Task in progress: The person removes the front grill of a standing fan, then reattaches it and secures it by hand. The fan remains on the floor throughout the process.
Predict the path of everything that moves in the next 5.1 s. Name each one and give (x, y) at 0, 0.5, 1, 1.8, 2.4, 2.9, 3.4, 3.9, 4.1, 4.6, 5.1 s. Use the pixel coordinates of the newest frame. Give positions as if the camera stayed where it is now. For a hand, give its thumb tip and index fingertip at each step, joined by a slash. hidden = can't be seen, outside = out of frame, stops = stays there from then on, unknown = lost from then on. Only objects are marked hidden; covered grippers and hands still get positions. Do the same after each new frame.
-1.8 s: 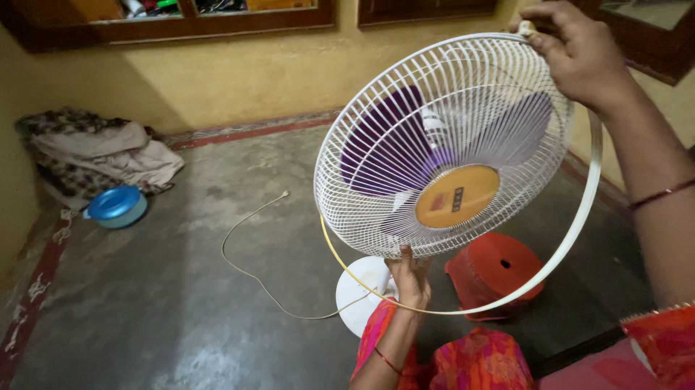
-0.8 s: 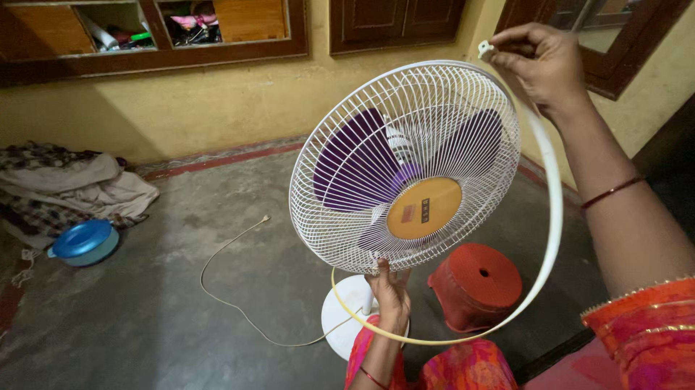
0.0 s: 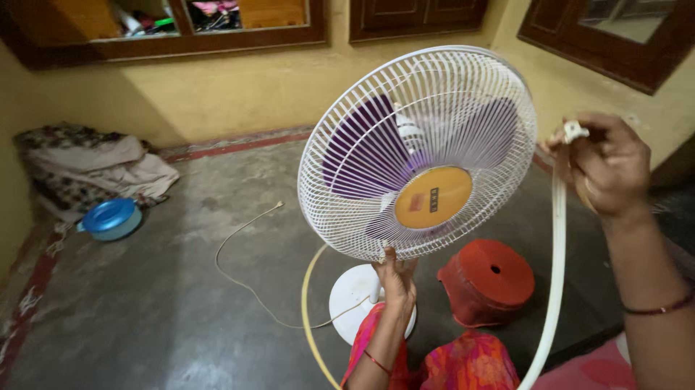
white wire front fan grill with orange hub: (428, 181) (435, 176) (432, 178) (411, 181) (406, 181) (410, 184) (410, 185) (407, 184) (404, 182) (422, 179) (425, 183)
cream plastic grill retaining ring: (533, 374) (546, 371) outside outside outside outside outside outside outside (406, 370) (390, 369)
left hand: (390, 249)/(375, 243) (391, 249)/(376, 241) (390, 250)/(371, 244) (379, 249)/(371, 240) (377, 248)/(373, 241) (377, 252)/(371, 242) (376, 253)/(371, 242) (376, 250)/(373, 239) (374, 248)/(375, 239) (380, 250)/(389, 241) (385, 252)/(389, 251)
right hand: (575, 137)/(573, 124) (567, 174)/(562, 169) (590, 202)/(587, 198) outside outside outside outside/(614, 384) (525, 325)/(523, 324) (432, 302)/(431, 291) (399, 270)/(388, 268) (412, 257)/(390, 247)

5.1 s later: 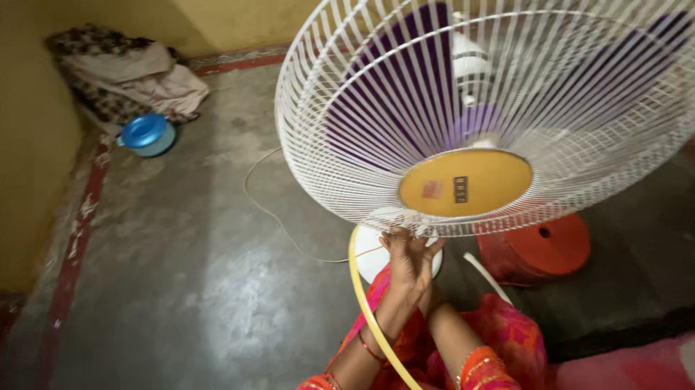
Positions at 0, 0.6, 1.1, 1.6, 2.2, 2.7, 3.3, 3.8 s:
white wire front fan grill with orange hub: (471, 149) (467, 153) (456, 155) (433, 151) (429, 148) (423, 145) (410, 136) (411, 139)
cream plastic grill retaining ring: (386, 347) (372, 330) (367, 337) (358, 332) (361, 332) (360, 330) (356, 322) (353, 323)
left hand: (400, 231)/(407, 228) (398, 227)/(392, 214) (392, 230)/(405, 211) (388, 226)/(409, 208) (385, 231)/(400, 212) (382, 231)/(398, 213) (375, 227)/(387, 213) (375, 226)/(389, 206)
right hand: (436, 233)/(413, 216) (419, 237)/(408, 222) (456, 232)/(450, 219) (463, 233)/(460, 225) (509, 234)/(510, 234) (551, 250)/(550, 247) (584, 264)/(582, 266) (577, 258)/(575, 258)

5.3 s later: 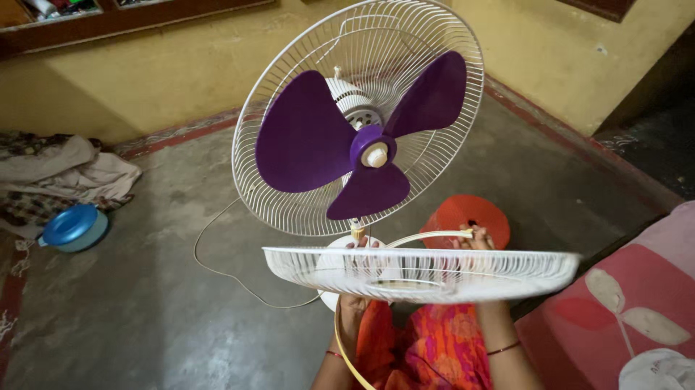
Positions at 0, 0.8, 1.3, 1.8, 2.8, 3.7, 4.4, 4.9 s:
white wire front fan grill with orange hub: (421, 276) (491, 353) (480, 352) (476, 332) (492, 327) (537, 360) stops
cream plastic grill retaining ring: (347, 361) (371, 353) (377, 367) (382, 335) (397, 346) (444, 381) (439, 370) (448, 381)
left hand: (359, 270)/(368, 251) (358, 242)/(384, 239) (401, 270)/(408, 256) (396, 278)/(398, 264) (410, 307)/(410, 283) (475, 317)/(479, 341) (613, 281)/(615, 248) (600, 275)/(612, 266)
right hand: (484, 232)/(477, 231) (591, 248)/(578, 243) (591, 248)/(583, 244) (550, 232)/(545, 231) (586, 260)/(583, 256) (666, 300)/(659, 297) (647, 269)/(648, 257) (630, 289)/(642, 274)

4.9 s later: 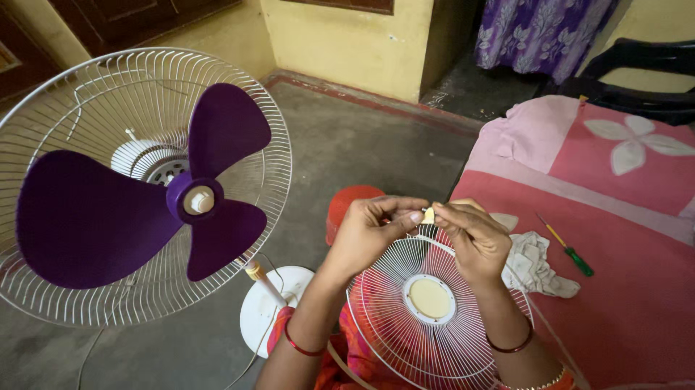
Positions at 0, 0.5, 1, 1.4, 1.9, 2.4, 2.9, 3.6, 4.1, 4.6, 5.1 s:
cream plastic grill retaining ring: (345, 368) (360, 383) (388, 388) outside outside outside outside (555, 374) (570, 342) (556, 299) outside
left hand: (417, 218)/(424, 206) (418, 209)/(417, 213) (412, 235)/(410, 214) (392, 231)/(395, 216) (388, 233)/(391, 220) (388, 232)/(391, 222) (384, 230)/(384, 217) (332, 235)/(327, 218) (329, 238)/(327, 222) (335, 247)/(328, 226) (134, 276)/(112, 256)
right hand: (439, 218)/(439, 204) (432, 227)/(438, 201) (469, 236)/(468, 224) (512, 272)/(516, 273) (500, 299)/(494, 298) (543, 298)/(536, 302) (580, 279)/(569, 280) (559, 251)/(554, 242) (557, 252)/(551, 243) (392, 270)/(384, 228) (375, 125)/(373, 119)

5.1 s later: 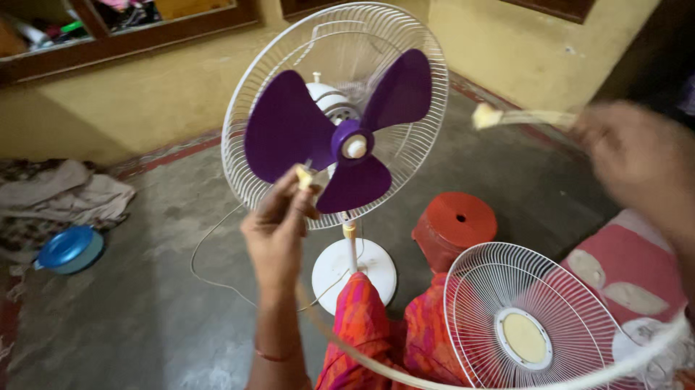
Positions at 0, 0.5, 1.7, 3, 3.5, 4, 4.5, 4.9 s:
cream plastic grill retaining ring: (478, 388) (390, 227) (363, 207) (356, 210) stops
left hand: (307, 193)/(297, 170) (207, 174)/(186, 153) outside outside outside outside outside outside
right hand: (586, 128)/(581, 122) (520, 57)/(511, 56) outside outside outside outside outside (394, 4)/outside

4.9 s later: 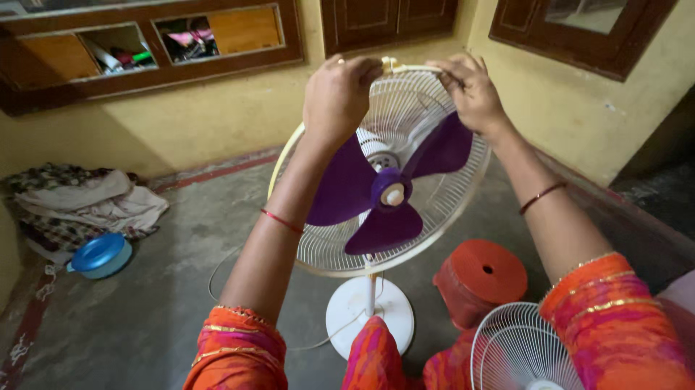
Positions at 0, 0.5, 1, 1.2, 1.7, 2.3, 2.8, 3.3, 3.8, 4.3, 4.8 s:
cream plastic grill retaining ring: (377, 268) (382, 271) (378, 270) (378, 271) (378, 271) (379, 271) (378, 269) (380, 267) (379, 267) (382, 268) (393, 269)
right hand: (438, 76)/(429, 63) (439, 77)/(429, 65) (444, 70)/(427, 63) (438, 73)/(422, 64) (397, 81)/(393, 62) (397, 83)/(392, 64) (395, 83)/(391, 65) (397, 82)/(393, 66) (395, 83)/(393, 65) (380, 76)/(388, 66) (382, 82)/(385, 61)

